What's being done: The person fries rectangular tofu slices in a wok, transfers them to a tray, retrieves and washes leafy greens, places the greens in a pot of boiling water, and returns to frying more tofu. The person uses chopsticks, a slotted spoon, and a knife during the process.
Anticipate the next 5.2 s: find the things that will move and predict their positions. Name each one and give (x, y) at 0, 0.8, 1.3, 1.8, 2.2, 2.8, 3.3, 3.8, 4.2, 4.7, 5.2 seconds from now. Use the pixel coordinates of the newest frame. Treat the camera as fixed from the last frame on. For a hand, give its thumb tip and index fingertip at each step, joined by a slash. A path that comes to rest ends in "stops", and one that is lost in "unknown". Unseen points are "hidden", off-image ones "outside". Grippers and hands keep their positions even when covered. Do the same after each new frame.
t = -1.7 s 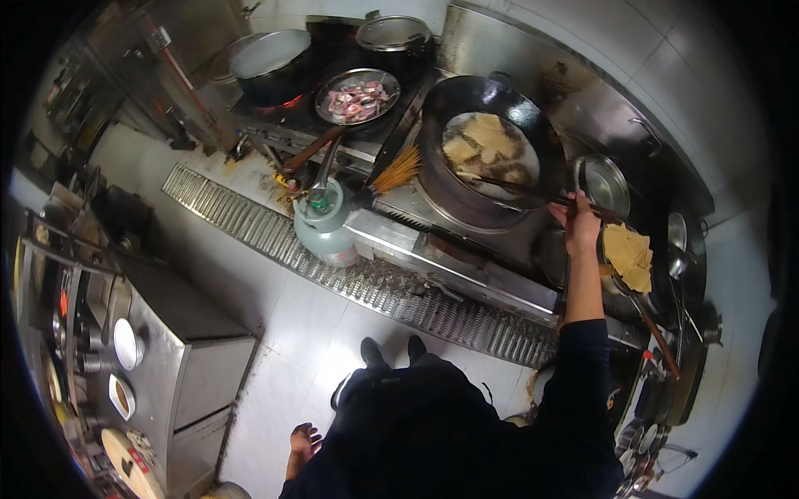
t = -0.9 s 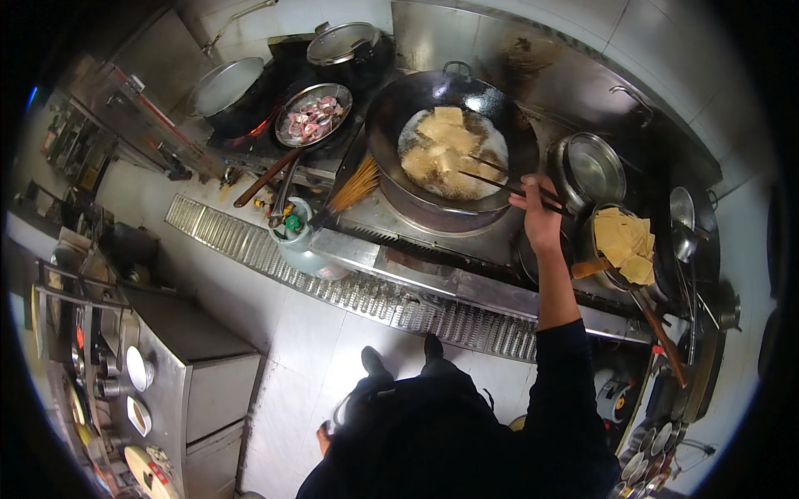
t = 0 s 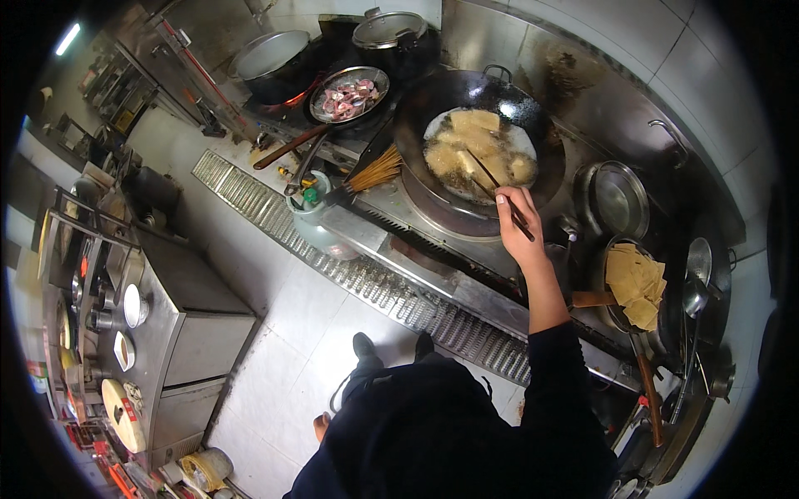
long dark chopsticks: (497, 192) (491, 180) (545, 179) (563, 220) (536, 227) (542, 209) (533, 197) (556, 212) (536, 203) (530, 198) (505, 180)
rectangular tofu slice: hidden hidden (478, 175) (506, 196) (503, 211) (470, 175) (461, 185) (461, 185) (464, 182) (457, 175) (457, 175)
rectangular tofu slice: hidden hidden (492, 147) (498, 165) stops
left hand: (325, 410)/(327, 416) (319, 409)/(326, 419) (319, 403)/(323, 412) (314, 390)/(318, 402) (320, 397)/(317, 392) (320, 400)/(316, 395) (321, 403)/(319, 396) (317, 394)/(324, 403) (317, 397)/(319, 399) (321, 404)/(321, 404) (328, 405)/(324, 400)
right hand: (502, 197)/(501, 194) (496, 172)/(496, 176) (589, 201)/(576, 200) (575, 213)/(570, 216) (537, 223)/(534, 223) (571, 202)/(558, 206) (569, 200)/(558, 200) (579, 207)/(570, 209) (563, 200)/(553, 202) (550, 193)/(542, 194) (506, 175)/(504, 173)

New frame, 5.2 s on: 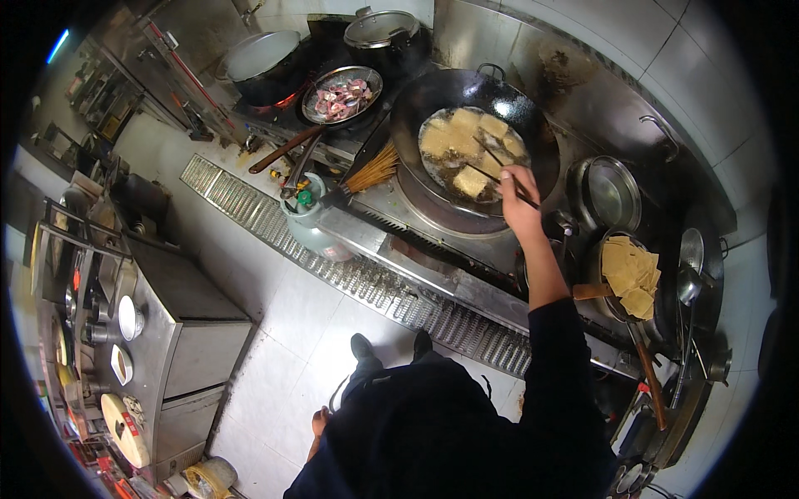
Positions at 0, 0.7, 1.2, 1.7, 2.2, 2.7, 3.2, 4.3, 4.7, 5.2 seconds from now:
long dark chopsticks: (504, 178) (514, 193) (516, 175) (511, 160) (528, 149) (531, 147) (526, 166) (547, 178) (542, 185) (526, 254)
rectangular tofu slice: (493, 126) (493, 126) (493, 126) (467, 138) (482, 118) (482, 119) (482, 119) hidden hidden hidden
left hand: (331, 408)/(327, 403) (325, 400)/(326, 406) (328, 411)/(334, 419) (328, 407)/(330, 412) (330, 407)/(328, 405) (325, 417)/(319, 408) (329, 408)/(329, 404) (325, 402)/(323, 395) (328, 406)/(328, 411) (367, 434)/(368, 436)
right hand: (505, 173)/(503, 172) (531, 183)/(522, 187) (558, 182)/(548, 184) (551, 173)/(542, 173) (570, 166)/(559, 166) (569, 155)/(559, 155) (537, 158)/(533, 161) (567, 174)/(559, 173) (569, 183)/(561, 183) (525, 273)/(524, 263)

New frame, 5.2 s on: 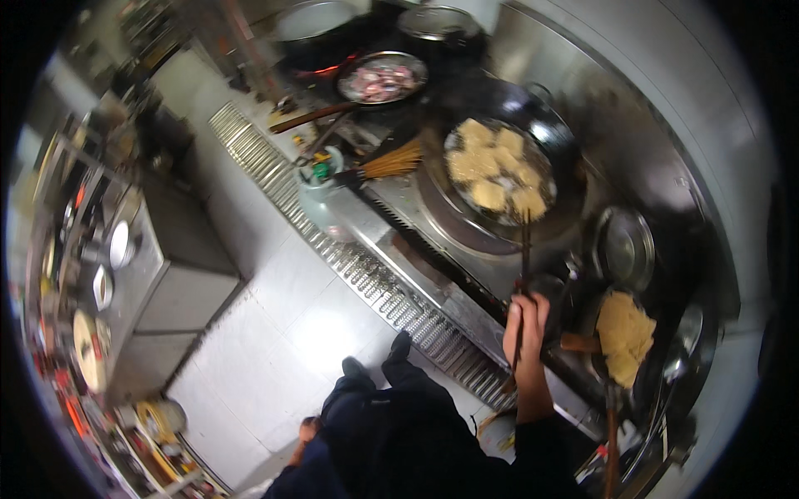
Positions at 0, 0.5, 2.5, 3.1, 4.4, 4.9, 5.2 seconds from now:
rectangular steel tray: hidden outside (242, 385) (273, 349) (203, 235) (190, 204) (173, 186)
long steel ladle with wooden grip: (566, 284) (566, 284) (566, 284) (551, 310) (632, 263) (597, 101) outside
pale vegetable strip: hidden outside (273, 379) (305, 340) (225, 226) (215, 200) (197, 184)
left hand: (319, 418)/(320, 420) (347, 437)/(352, 438) (266, 449)/(266, 443) (286, 410)/(283, 406) (204, 290)/(208, 287) (187, 254)/(187, 251) (170, 232)/(169, 226)
right hand: (518, 306)/(520, 295) (414, 379)/(431, 370) (509, 431)/(511, 428) (501, 353)/(524, 340) (641, 272)/(640, 274) (601, 98)/(600, 100) outside

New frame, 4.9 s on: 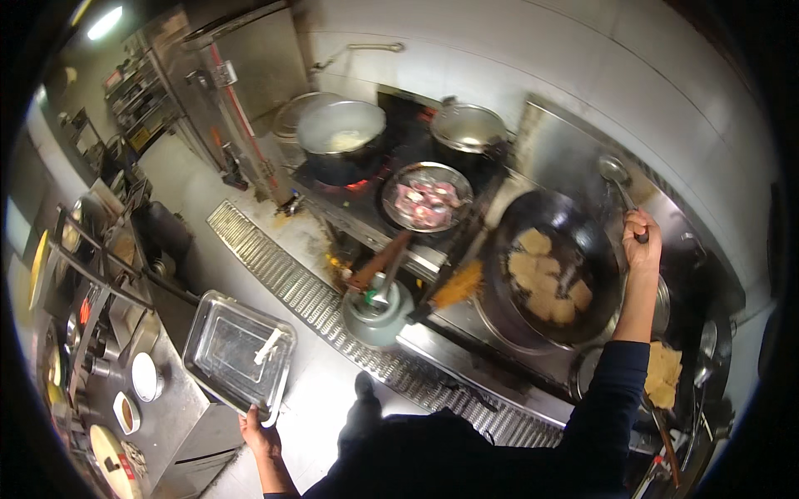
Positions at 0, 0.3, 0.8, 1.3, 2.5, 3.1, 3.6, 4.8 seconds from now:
rectangular steel tray: (240, 354) (211, 332) (203, 327) (211, 321) (212, 317) (228, 291) (313, 313) (678, 298)
long steel ladle with wooden grip: (624, 196) (482, 98) (340, 145) (365, 132) (369, 150) (598, 134) (681, 331) (611, 399)
pale vegetable strip: (267, 347) (239, 327) (228, 323) (237, 321) (237, 314) (254, 290) (348, 307) (681, 313)
left hand: (252, 409)/(249, 405) (222, 385)/(217, 378) (211, 375)/(208, 369) (217, 369)/(214, 363) (217, 363)/(215, 357) (235, 358)/(227, 348) (303, 376)/(303, 370) (666, 305)/(663, 302)
right hand: (639, 208)/(638, 210) (515, 108)/(485, 107) (346, 149)/(348, 154) (384, 109)/(382, 108) (393, 183)/(390, 171) (592, 183)/(594, 196) (649, 337)/(646, 344) (579, 444)/(572, 442)

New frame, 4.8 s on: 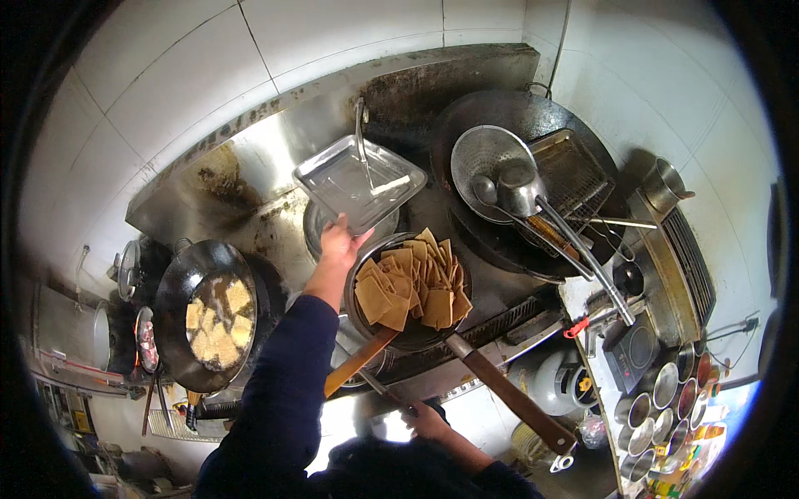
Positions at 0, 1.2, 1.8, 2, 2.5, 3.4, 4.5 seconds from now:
rectangular steel tray: (360, 183) (348, 192) (296, 210) (266, 202) (250, 229) (204, 378) (242, 430)
long steel ladle with wooden grip: (360, 368) (353, 361) (353, 361) (353, 361) (353, 361) (329, 354) (284, 351)
left hand: (343, 213)/(346, 210) (335, 236)/(331, 233) (315, 256)/(323, 249) (306, 250)/(312, 243) (303, 261)/(308, 257) (264, 425)/(269, 432) (292, 481)/(296, 487)
right hand: (398, 416)/(402, 410) (460, 413)/(455, 412) (469, 411)/(465, 410) (474, 412)/(469, 411) (473, 411)/(469, 408) (362, 407)/(370, 400) (297, 403)/(307, 404)

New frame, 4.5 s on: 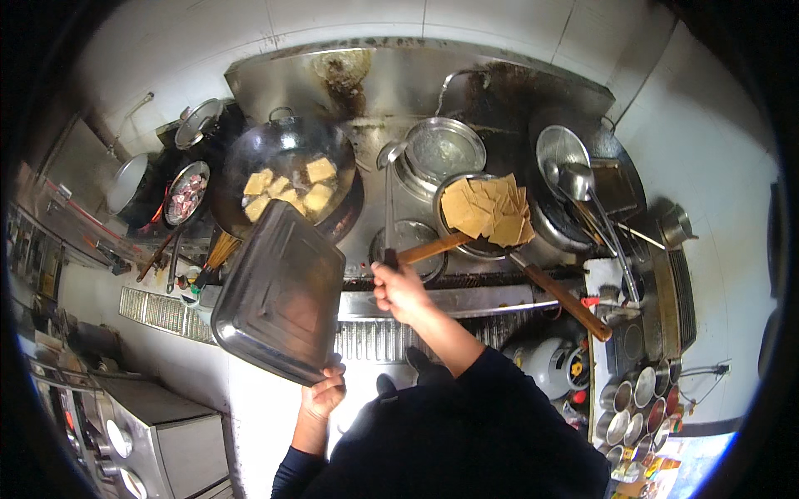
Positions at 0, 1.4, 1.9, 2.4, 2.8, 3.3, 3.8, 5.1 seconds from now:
rectangular steel tray: (280, 292) outside outside outside outside outside outside outside
left hand: (319, 358)/(324, 365) outside outside outside outside outside outside outside
right hand: (375, 265)/(381, 271) (409, 409)/(402, 403) outside outside outside outside outside outside

